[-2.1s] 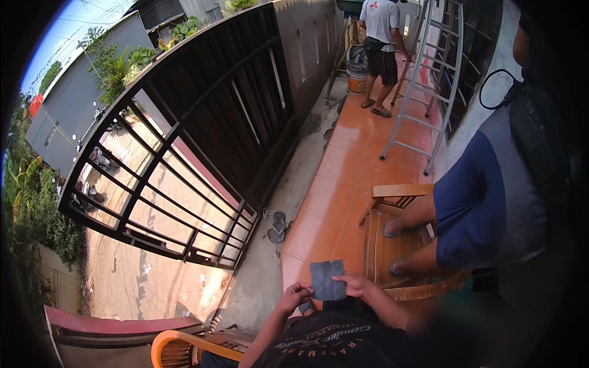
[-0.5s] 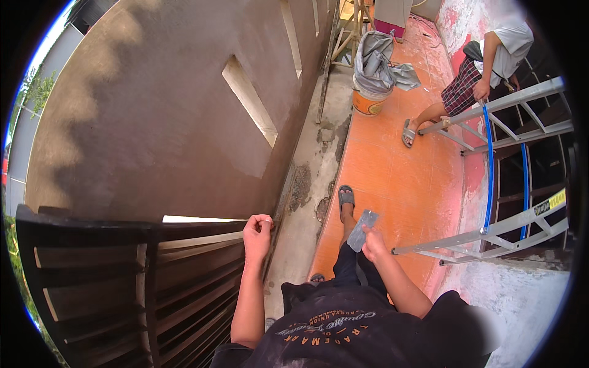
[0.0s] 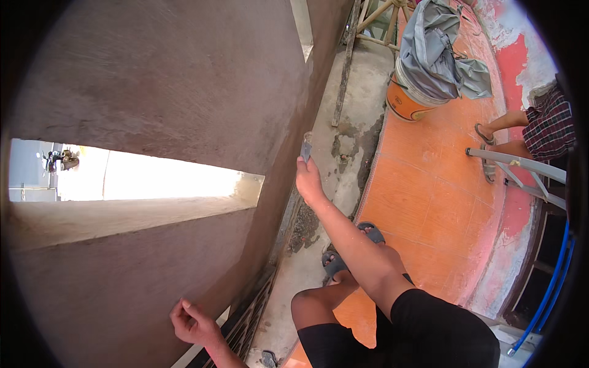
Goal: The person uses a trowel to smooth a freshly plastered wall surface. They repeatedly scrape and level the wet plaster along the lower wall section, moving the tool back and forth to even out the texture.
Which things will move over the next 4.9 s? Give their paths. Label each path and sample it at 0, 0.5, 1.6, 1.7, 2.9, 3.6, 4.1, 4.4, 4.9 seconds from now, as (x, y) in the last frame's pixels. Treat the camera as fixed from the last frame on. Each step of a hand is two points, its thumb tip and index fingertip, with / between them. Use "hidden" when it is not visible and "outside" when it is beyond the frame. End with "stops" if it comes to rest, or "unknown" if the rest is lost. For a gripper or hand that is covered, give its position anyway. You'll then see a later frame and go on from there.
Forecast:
gray and brown flexible smoothing sheet: (306, 147) (303, 126) (281, 133) (281, 133) (309, 118) (309, 134) (295, 119) (311, 131) (288, 123)
left hand: (183, 302)/(186, 301) (180, 323)/(176, 321) (241, 221)/(217, 224) (241, 221)/(218, 224) (243, 222)/(216, 221) (240, 215)/(221, 216) (240, 215)/(219, 215) (237, 217)/(215, 217) unknown
right hand: (300, 156)/(300, 149) (298, 129)/(304, 124) (278, 142)/(288, 124) (278, 142)/(288, 124) (298, 119)/(300, 111) (299, 130)/(300, 123) (293, 127)/(293, 116) (304, 128)/(302, 122) (293, 141)/(286, 137)

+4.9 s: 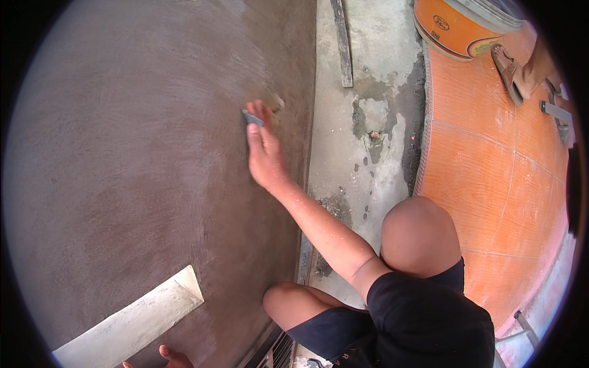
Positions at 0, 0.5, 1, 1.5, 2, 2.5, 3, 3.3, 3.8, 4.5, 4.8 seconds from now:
gray and brown flexible smoothing sheet: (262, 110) (258, 92) (305, 142) (281, 114) (302, 142) (266, 145) (205, 172) (287, 169) (248, 158) (271, 165) (296, 140)
right hand: (278, 138)/(268, 132) (283, 119)/(280, 108) (284, 144)/(279, 142) (274, 136)/(275, 121) (277, 148)/(269, 146) (247, 172)/(241, 155) (241, 191)/(238, 169) (274, 177)/(267, 168) (266, 191)/(261, 177) (260, 183)/(255, 172) (275, 155)/(267, 153)

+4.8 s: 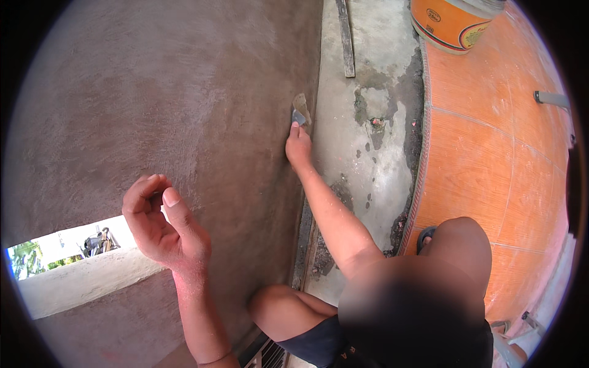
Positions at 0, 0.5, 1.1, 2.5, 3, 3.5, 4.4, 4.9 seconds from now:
gray and brown flexible smoothing sheet: (300, 111) (269, 98) (308, 130) (295, 98) (290, 108) (300, 178) (275, 172) (227, 194)
left hand: (168, 191)/(154, 176) (151, 198)/(139, 184) (152, 196)/(142, 179) (161, 191)/(150, 166) (165, 184)/(156, 161) (128, 200)/(129, 176) (160, 320)/(151, 311) (247, 301)/(246, 294)
right hand: (279, 124)/(270, 125) (274, 115)/(266, 120) (296, 127)/(288, 130) (292, 119)/(296, 107) (290, 136)/(283, 147) (277, 187)/(271, 185) (274, 190)/(270, 188) (261, 202)/(258, 185)

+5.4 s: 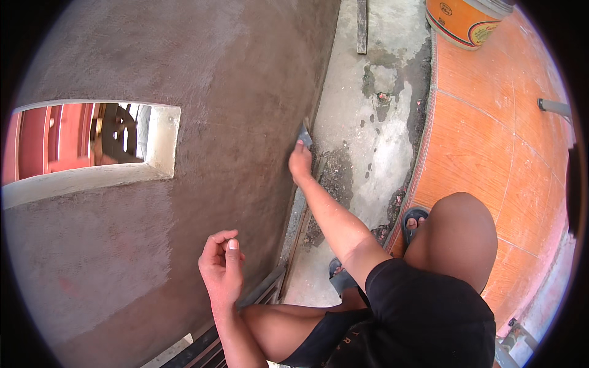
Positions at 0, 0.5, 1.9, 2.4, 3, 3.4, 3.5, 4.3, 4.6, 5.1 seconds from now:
gray and brown flexible smoothing sheet: (305, 135) (295, 105) (300, 161) (251, 132) (299, 166) (288, 168) (238, 157) (261, 160) (288, 184) (279, 125)
left hand: (235, 243)/(236, 237) (226, 237)/(227, 235) (212, 240)/(219, 245) (204, 255)/(212, 259) (203, 256)/(212, 260) (199, 262)/(208, 265) (199, 265)/(208, 267) (189, 295)/(198, 294) (187, 285)/(196, 286) (183, 282)/(191, 283)
right hand: (291, 140)/(283, 140) (283, 118)/(274, 124) (275, 158)/(271, 161) (264, 157)/(261, 150) (273, 171)/(272, 167) (266, 180)/(267, 174) (256, 184)/(258, 170) (268, 183)/(264, 182) (276, 189)/(272, 191) (276, 175)/(269, 185)

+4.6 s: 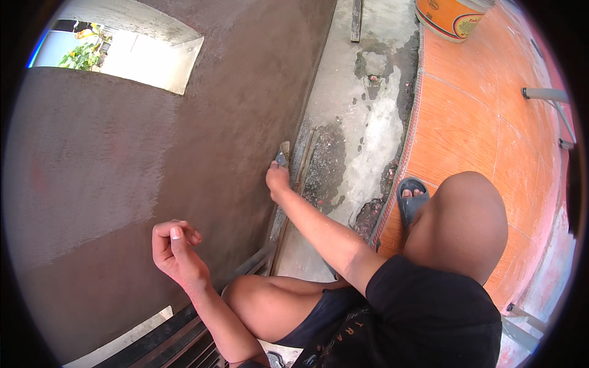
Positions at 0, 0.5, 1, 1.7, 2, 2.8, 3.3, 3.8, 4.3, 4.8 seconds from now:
gray and brown flexible smoothing sheet: (282, 156) (276, 95) (287, 99) (292, 80) (269, 213) (261, 190) (272, 226) (291, 116) (298, 123) (304, 62)
left hand: (173, 226)/(183, 231) (168, 226)/(177, 230) (170, 223)/(180, 227) (179, 216)/(189, 221) (186, 206)/(195, 212) (184, 210)/(194, 215) (186, 209)/(197, 214) (194, 182)/(202, 190) (194, 186)/(202, 196) (197, 186)/(203, 193)
right hand: (270, 160)/(265, 164) (271, 142)/(263, 154) (278, 130)/(273, 140) (283, 121)/(276, 118) (266, 194)/(267, 193) (252, 193)/(253, 183) (270, 223)/(269, 234) (284, 119)/(281, 129) (294, 124)/(290, 128) (299, 86)/(288, 97)

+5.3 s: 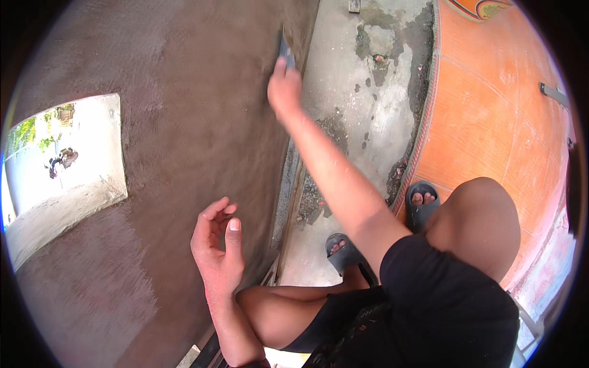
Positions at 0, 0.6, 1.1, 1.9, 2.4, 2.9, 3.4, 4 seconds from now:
gray and brown flexible smoothing sheet: (286, 52) (281, 181) (282, 172) (281, 141) (281, 168) (285, 163) (289, 142) (299, 65)
left hand: (231, 219)/(226, 203) (233, 216)/(230, 204) (238, 216)/(234, 203) (226, 221)/(224, 207) (216, 235)/(216, 221) (227, 204)/(222, 194) (221, 199)/(211, 190) (222, 199)/(214, 189)
right hand: (281, 67)/(275, 81) (273, 166)/(267, 172) (275, 151)/(275, 153) (273, 149)/(268, 158) (274, 165)/(273, 160) (276, 154)/(273, 155) (282, 130)/(275, 139) (290, 75)/(281, 88)

